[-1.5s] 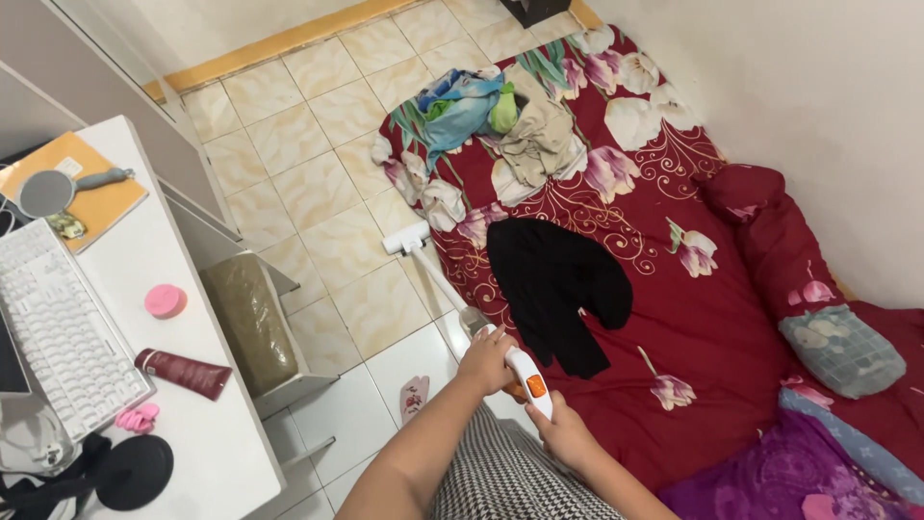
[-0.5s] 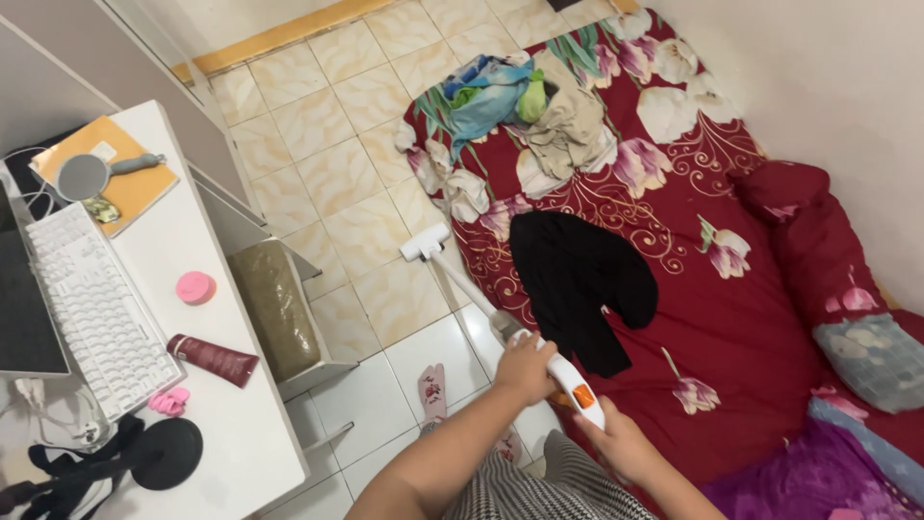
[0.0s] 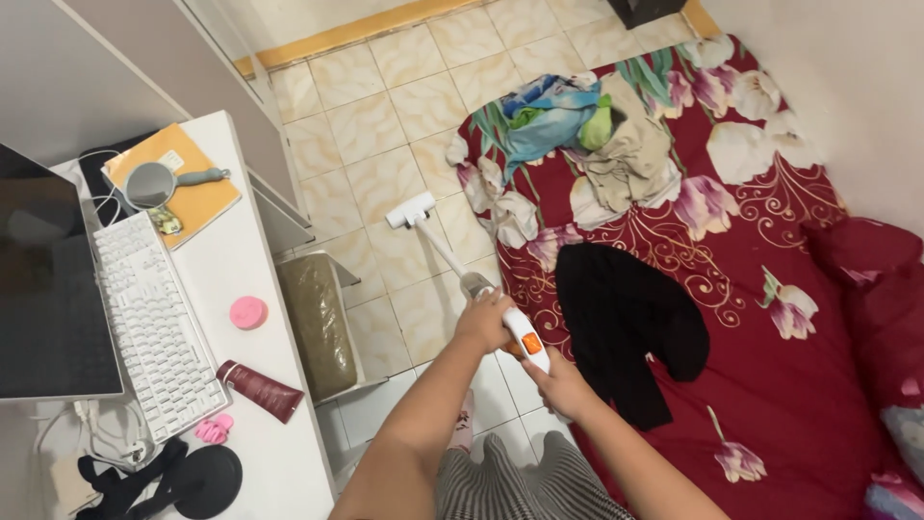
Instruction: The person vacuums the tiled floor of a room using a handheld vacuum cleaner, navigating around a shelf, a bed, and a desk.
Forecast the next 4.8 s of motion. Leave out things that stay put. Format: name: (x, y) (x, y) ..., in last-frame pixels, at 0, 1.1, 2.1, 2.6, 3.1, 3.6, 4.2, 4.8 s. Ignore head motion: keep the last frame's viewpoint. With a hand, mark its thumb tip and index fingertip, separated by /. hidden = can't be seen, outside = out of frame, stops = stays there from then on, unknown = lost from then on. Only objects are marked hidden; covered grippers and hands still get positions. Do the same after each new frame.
white stick vacuum cleaner with orange button: (475, 286) (560, 419) outside (599, 480) (598, 498) (577, 491) outside outside
left hand: (510, 333)/(512, 306) (610, 485)/(605, 444) outside outside/(657, 518) outside outside/(609, 517) outside outside
right hand: (523, 363)/(532, 359) outside outside outside outside outside outside outside

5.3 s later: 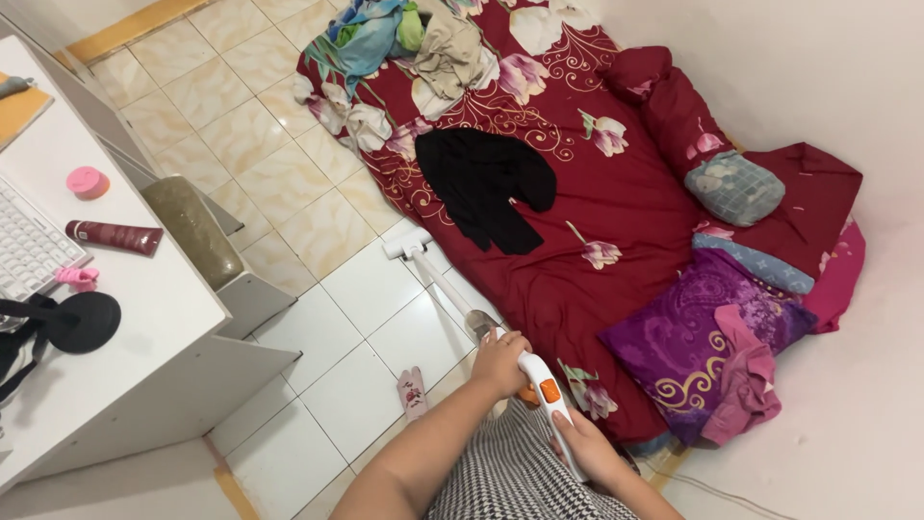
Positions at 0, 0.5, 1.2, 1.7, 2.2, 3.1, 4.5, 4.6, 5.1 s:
white stick vacuum cleaner with orange button: (481, 325) (500, 337) (390, 276) (302, 242) (323, 217) (423, 291) (514, 358) (520, 366) (520, 369)
left hand: (529, 377)/(527, 352) (565, 391)/(558, 364) (447, 314)/(441, 293) (356, 275)/(350, 255) (372, 259)/(371, 235) (481, 339)/(471, 311) (594, 433)/(591, 405) (600, 442)/(593, 414) (591, 438)/(587, 408)
right hand: (555, 414)/(543, 418) (601, 427)/(587, 433) (475, 337)/(469, 346) (371, 297)/(372, 311) (403, 284)/(402, 289) (511, 363)/(506, 370) (638, 480)/(623, 462) (644, 489)/(636, 471) (632, 485)/(623, 469)

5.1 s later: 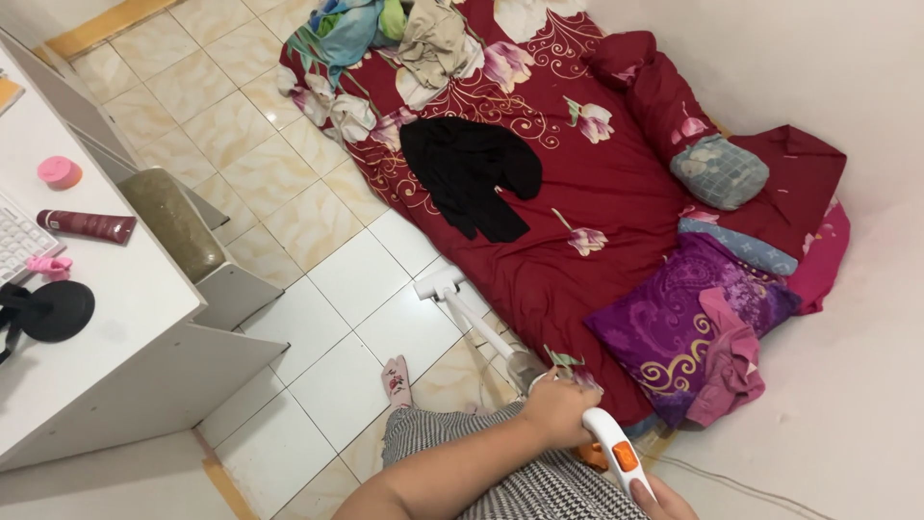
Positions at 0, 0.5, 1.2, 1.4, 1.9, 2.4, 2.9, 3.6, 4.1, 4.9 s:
white stick vacuum cleaner with orange button: (524, 368) (494, 318) (488, 324) (493, 349) (460, 332) (323, 283) (411, 364) (452, 460) outside (236, 510)
left hand: (598, 438)/(593, 408) (548, 367)/(545, 348) (538, 373)/(533, 356) (548, 410)/(541, 391) (510, 393)/(513, 372) (365, 307)/(365, 293) (473, 396)/(466, 373) (544, 439)/(510, 417) (439, 472)/(406, 463) (293, 446)/(270, 452)
right hand: (637, 481)/(628, 464) (580, 411)/(570, 406) (567, 415)/(557, 414) (574, 458)/(564, 458) (541, 432)/(533, 444) (377, 335)/(377, 348) (511, 418)/(511, 433) (584, 417)/(593, 432) (465, 460)/(484, 467) (328, 442)/(322, 415)

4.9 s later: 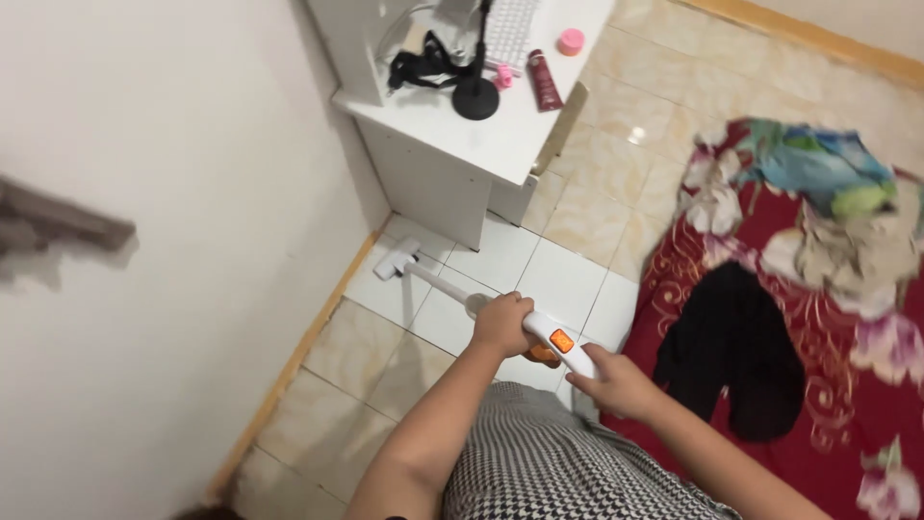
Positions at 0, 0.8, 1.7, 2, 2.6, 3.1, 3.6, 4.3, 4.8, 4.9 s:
white stick vacuum cleaner with orange button: (479, 306) (537, 344) (447, 307) (455, 314) (551, 340) (541, 330) (499, 304) (588, 336) (591, 366) (563, 377)
left hand: (539, 338)/(528, 319) (599, 362)/(588, 348) (512, 320)/(497, 305) (524, 334)/(505, 315) (641, 361)/(632, 338) (614, 346)/(609, 328) (558, 316)/(552, 302) (675, 359)/(655, 334) (679, 381)/(652, 353) (644, 391)/(620, 367)
right hand: (568, 378)/(576, 359) (647, 393)/(653, 376) (543, 341)/(552, 329) (557, 348)/(566, 331) (685, 388)/(684, 363) (656, 377)/(661, 362) (594, 348)/(598, 331) (723, 375)/(725, 360) (724, 392)/(719, 368) (689, 402)/(685, 377)

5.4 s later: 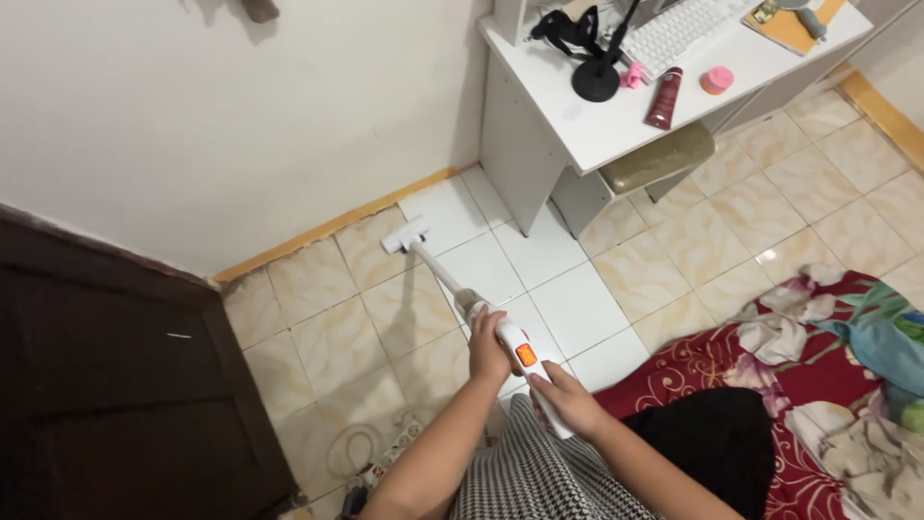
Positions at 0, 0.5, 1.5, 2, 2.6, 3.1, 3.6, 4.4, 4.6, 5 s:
white stick vacuum cleaner with orange button: (471, 305) (465, 331) (547, 445) (573, 481) (608, 493) (633, 503) (616, 465) (508, 335) (471, 307) (420, 270)
left hand: (509, 336)/(505, 316) (510, 368)/(498, 349) (590, 488)/(589, 460) outside/(620, 499) outside outside (688, 515)/(678, 492) (557, 366)/(552, 347) (523, 337)/(516, 318) (465, 296)/(461, 280)
right hand: (530, 376)/(526, 381) (517, 408)/(518, 414) outside outside outside outside outside (588, 394)/(582, 405) (549, 360)/(545, 373) (487, 316)/(487, 332)

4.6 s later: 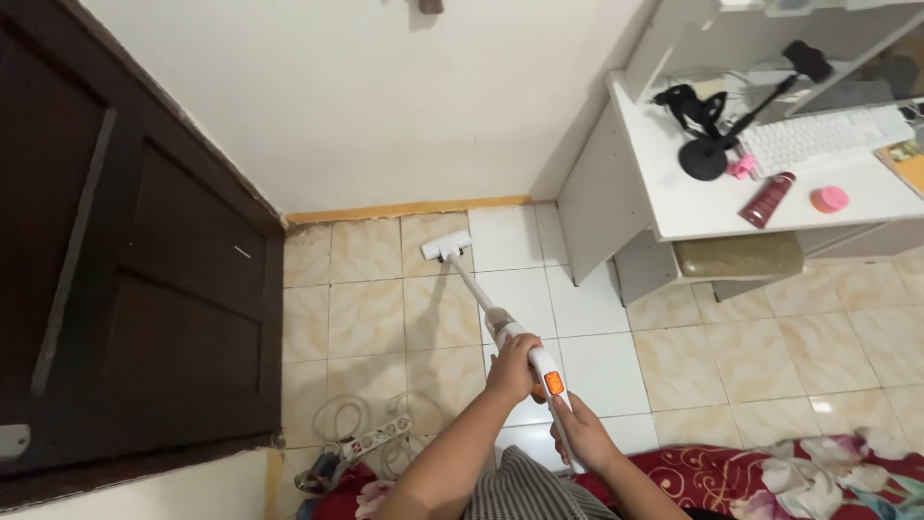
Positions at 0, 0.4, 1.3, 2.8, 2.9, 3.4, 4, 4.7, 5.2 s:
white stick vacuum cleaner with orange button: (500, 322) (464, 272) (458, 285) (399, 167) (384, 159) (299, 138) (249, 90) (297, 67) (358, 49)
left hand: (538, 368)/(538, 348) (497, 311)/(498, 294) (508, 335)/(506, 311) (455, 171)/(440, 159) (438, 159)/(422, 148) (353, 131)/(337, 123) (299, 78)/(284, 74) (343, 48)/(327, 47) (401, 25)/(388, 22)
right hand: (557, 398)/(549, 409) (512, 335)/(507, 350) (537, 356)/(526, 357) (474, 168)/(481, 161) (452, 154)/(463, 150) (355, 121)/(371, 115) (297, 60)/(313, 57) (348, 23)/(356, 19) (418, 6)/(426, 5)

